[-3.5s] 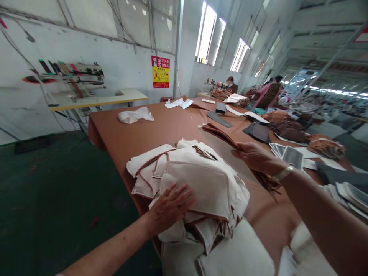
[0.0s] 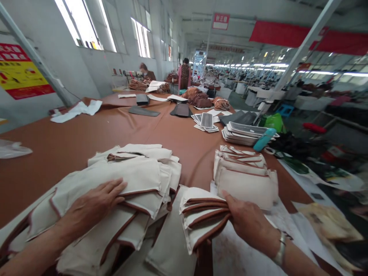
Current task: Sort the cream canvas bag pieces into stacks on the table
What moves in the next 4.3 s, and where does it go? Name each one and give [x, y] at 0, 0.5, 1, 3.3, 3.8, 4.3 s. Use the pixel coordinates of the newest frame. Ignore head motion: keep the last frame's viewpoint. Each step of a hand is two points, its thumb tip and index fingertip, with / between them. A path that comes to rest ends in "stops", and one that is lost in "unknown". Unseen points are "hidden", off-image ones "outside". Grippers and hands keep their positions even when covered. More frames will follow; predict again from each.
bundle of cream canvas pouches with brown zippers: [202, 217] [230, 220] [240, 193] stops
cream canvas pouch with brown trim: [112, 182] [108, 186] [101, 193] stops
flat cream canvas pouch: [170, 244] [170, 244] [170, 244] [170, 244] [168, 254] outside
bunch of brown-lined cream canvas pouches: hidden hidden hidden [197, 275] outside outside
right hand: [237, 213]/[223, 193] [269, 223]/[256, 216] [271, 146]/[269, 147] [203, 265]/[194, 263] outside outside

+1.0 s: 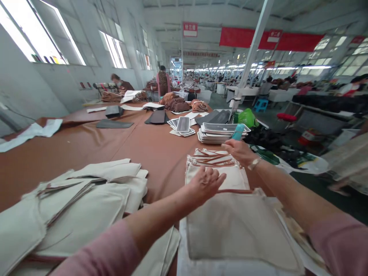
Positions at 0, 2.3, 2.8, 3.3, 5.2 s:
flat cream canvas pouch: [158, 251] [158, 251] outside outside hidden
left hand: [219, 189]/[224, 182] outside outside outside outside
right hand: [221, 150]/[223, 150] outside outside outside outside

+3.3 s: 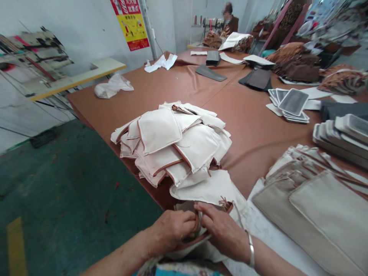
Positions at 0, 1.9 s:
bunch of brown-lined cream canvas pouches: [204, 239] [212, 218]
left hand: [194, 238]/[191, 236] [176, 237]/[183, 229]
right hand: [207, 231]/[196, 224] [216, 224]/[214, 223]

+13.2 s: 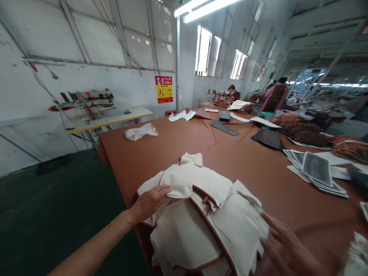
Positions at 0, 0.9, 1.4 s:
bunch of cream pouches with brown zipper tails: [204, 184] [189, 173] [196, 170]
cream canvas pouch with brown trim: [175, 182] [156, 192] [152, 187]
left hand: [164, 197]/[171, 189] [156, 181]/[163, 171] [146, 192]/[146, 195]
right hand: [257, 229]/[253, 208] [192, 182]/[197, 175] [197, 169]/[195, 168]

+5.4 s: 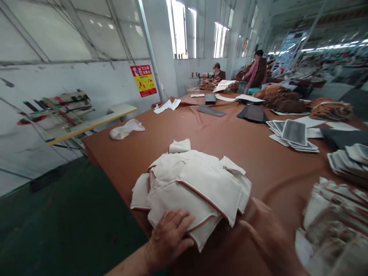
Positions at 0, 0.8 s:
rectangular cream canvas pouch: [210, 184] [185, 193]
left hand: [191, 240]/[195, 222] [169, 226]/[179, 215]
right hand: [225, 215]/[233, 192] [178, 229]/[177, 198]

